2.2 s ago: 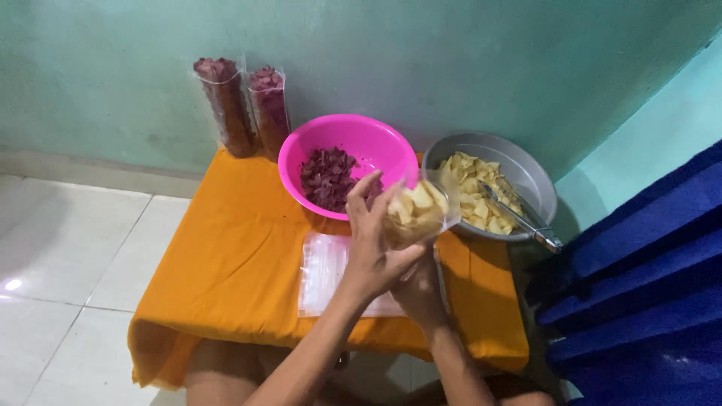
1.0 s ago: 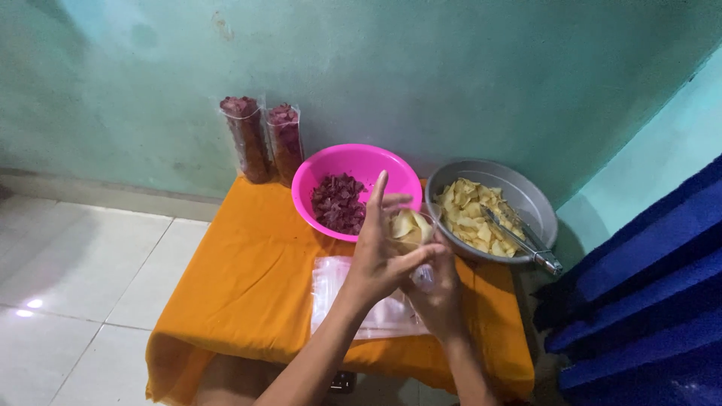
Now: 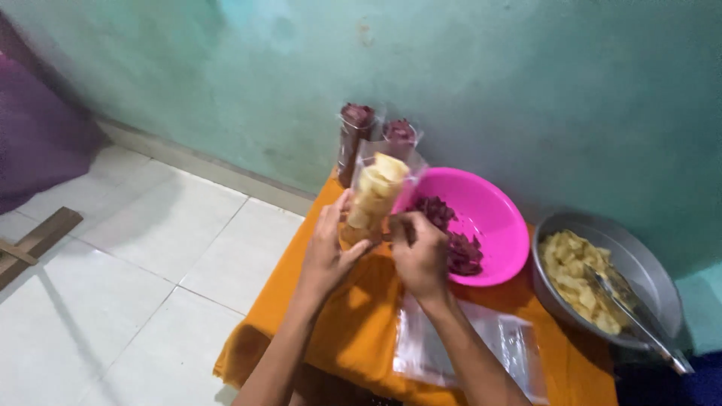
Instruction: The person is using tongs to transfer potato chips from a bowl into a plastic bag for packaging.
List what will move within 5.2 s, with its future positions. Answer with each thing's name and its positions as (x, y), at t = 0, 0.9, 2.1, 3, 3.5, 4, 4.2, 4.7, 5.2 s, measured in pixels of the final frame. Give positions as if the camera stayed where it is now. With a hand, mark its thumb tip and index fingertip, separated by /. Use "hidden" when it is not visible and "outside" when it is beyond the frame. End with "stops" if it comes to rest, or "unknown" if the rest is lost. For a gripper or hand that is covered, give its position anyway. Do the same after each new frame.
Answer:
clear bag filled with yellow chips: (375, 201) (331, 165) (336, 170) stops
empty clear plastic bag: (468, 347) (468, 347) (468, 347) (468, 347) (465, 355) (466, 324) (500, 303) (517, 304) (492, 304)
left hand: (370, 247)/(350, 192) (336, 200)/(311, 151) (381, 247)/(359, 220) (439, 336)/(422, 297) (434, 315)/(431, 286) (507, 298)/(521, 248) (518, 289)/(522, 249) (490, 310)/(502, 309) (450, 292)/(452, 283)
right hand: (394, 223)/(390, 225) (353, 182)/(352, 175) (411, 262)/(410, 255) (514, 363)/(518, 345) (527, 365)/(544, 346) (521, 340)/(513, 326) (539, 331)/(535, 321) (540, 353)/(545, 335) (562, 353)/(565, 341)

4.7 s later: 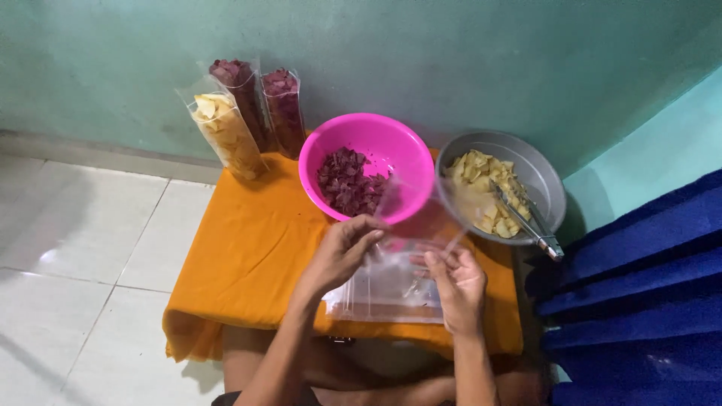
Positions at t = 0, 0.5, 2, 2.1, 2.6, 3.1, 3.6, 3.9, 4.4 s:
empty clear plastic bag: (420, 223) (401, 228) (387, 245) (391, 243) (386, 253) (372, 247) (375, 254) (380, 253) (386, 254)
left hand: (380, 237)/(390, 233) (345, 230)/(349, 221) (336, 226)/(331, 231) (330, 226)/(328, 229) (321, 238)/(317, 247) (307, 227)/(315, 228) (309, 234)/(313, 239) (316, 246)/(325, 230) (341, 254)/(342, 230)
right hand: (430, 261)/(435, 245) (449, 255)/(453, 245) (407, 270)/(409, 261) (415, 261)/(415, 257) (410, 249)/(412, 245) (401, 250)/(401, 246) (399, 253)/(399, 248) (404, 252)/(406, 247) (407, 257)/(408, 247)

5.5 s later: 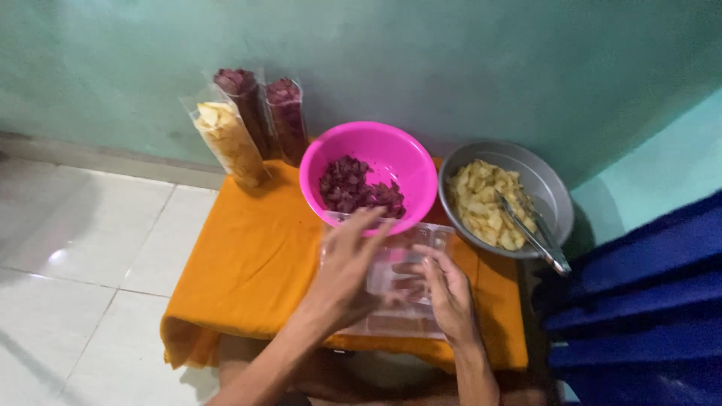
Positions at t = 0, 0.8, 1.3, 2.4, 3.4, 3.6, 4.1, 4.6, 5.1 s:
empty clear plastic bag: (389, 255) (400, 263) (399, 262) (364, 266) (360, 266) (360, 266) (350, 268) stops
metal tongs: (532, 232) (536, 229) (554, 227) (406, 269) (381, 273) (382, 273) (373, 286) (381, 279) (372, 273)
left hand: (405, 302)/(393, 218) (425, 294)/(427, 229) (428, 296)/(424, 214) (382, 259)/(370, 212) (303, 248)/(300, 245) (305, 239)/(298, 249) (299, 239)/(293, 247) (296, 243)/(294, 253) (301, 243)/(297, 254)
right hand: (427, 262)/(413, 245) (522, 261)/(530, 247) (571, 255)/(586, 247) (425, 293)/(431, 274) (399, 298)/(403, 279) (397, 297)/(401, 276) (392, 314)/(392, 288) (404, 308)/(402, 280) (381, 301)/(389, 273)

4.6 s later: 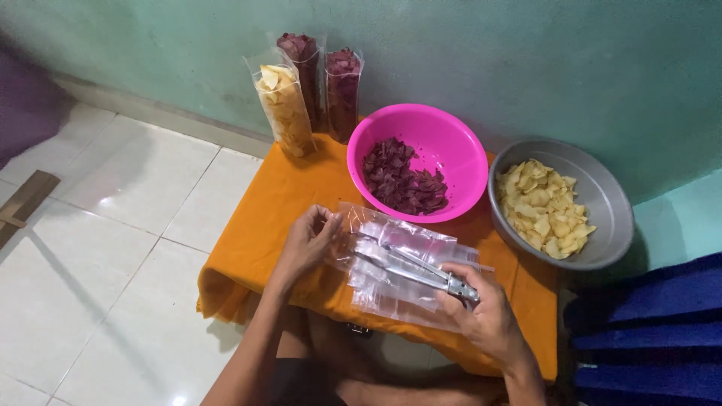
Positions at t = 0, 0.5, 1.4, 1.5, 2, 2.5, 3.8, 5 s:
empty clear plastic bag: (390, 251) (393, 251) (393, 263) (394, 266) (395, 265) (389, 272) (372, 275) (382, 272)
metal tongs: (415, 268) (406, 261) (403, 271) (400, 273) (396, 266) (392, 279) (383, 275) (385, 274)
left hand: (338, 218)/(335, 228) (343, 219)/(337, 229) (340, 227)/(348, 219) (345, 230)/(347, 224) (335, 225)/(343, 219) (333, 228)/(341, 223) (329, 215)/(343, 226) (331, 225)/(332, 231)
right hand: (440, 301)/(440, 272) (416, 290)/(429, 264) (409, 299)/(423, 278) (404, 298)/(418, 277) (410, 296)/(418, 271) (405, 304)/(412, 278) (396, 304)/(403, 276) (401, 305)/(410, 279)

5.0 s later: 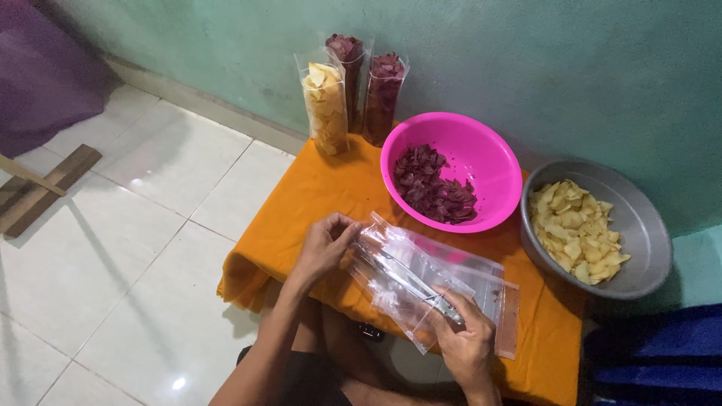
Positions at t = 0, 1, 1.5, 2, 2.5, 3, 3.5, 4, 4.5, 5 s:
left hand: (359, 228)/(359, 234) (371, 249)/(371, 218) (343, 213)/(364, 226) (359, 222)/(368, 233) (358, 229)/(371, 226) (351, 211)/(358, 218) (358, 213)/(372, 228) (343, 203)/(374, 216) (347, 220)/(362, 233) (329, 221)/(368, 224)
right hand: (423, 315)/(435, 290) (420, 314)/(433, 288) (424, 319)/(433, 293) (425, 313)/(437, 288) (421, 314)/(434, 289) (426, 313)/(437, 288) (427, 308)/(440, 282) (423, 310)/(430, 288) (438, 307)/(448, 282) (426, 310)/(437, 292)

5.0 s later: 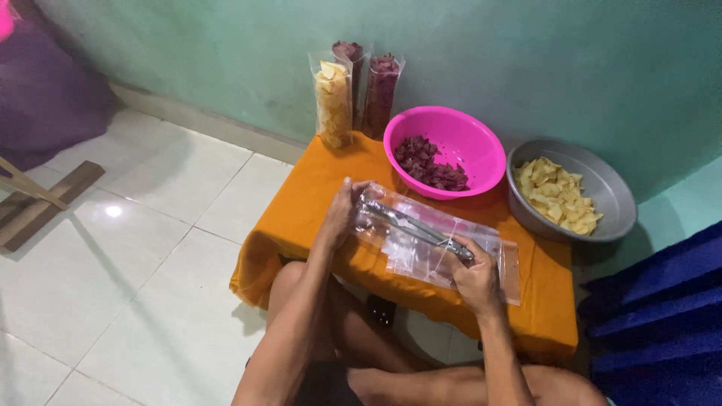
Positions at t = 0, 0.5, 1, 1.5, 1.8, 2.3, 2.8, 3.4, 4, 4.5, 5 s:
empty clear plastic bag: (408, 229) (419, 235) (419, 229) (424, 228) (430, 225) (423, 223) (422, 226) (422, 226) (421, 228) (423, 229) (440, 237)
metal tongs: (420, 230) (427, 239) (431, 231) (432, 231) (436, 228) (434, 223) (432, 233) (431, 225) (431, 235) (432, 236) (449, 239)
left hand: (350, 177)/(381, 185) (365, 183)/(386, 201) (362, 182)/(378, 190) (371, 182)/(388, 191) (377, 182)/(396, 190) (370, 182)/(387, 185) (370, 182)/(388, 188) (372, 186)/(381, 185) (369, 181)/(387, 186) (370, 183)/(387, 189) (415, 280)/(427, 188)
right hand: (439, 254)/(447, 238) (441, 258)/(446, 244) (441, 249)/(449, 239) (447, 256)/(456, 238) (447, 251)/(456, 233) (448, 249)/(454, 224) (448, 255)/(452, 234) (447, 250)/(453, 232) (445, 258)/(450, 235) (445, 260)/(450, 237) (465, 262)/(470, 241)

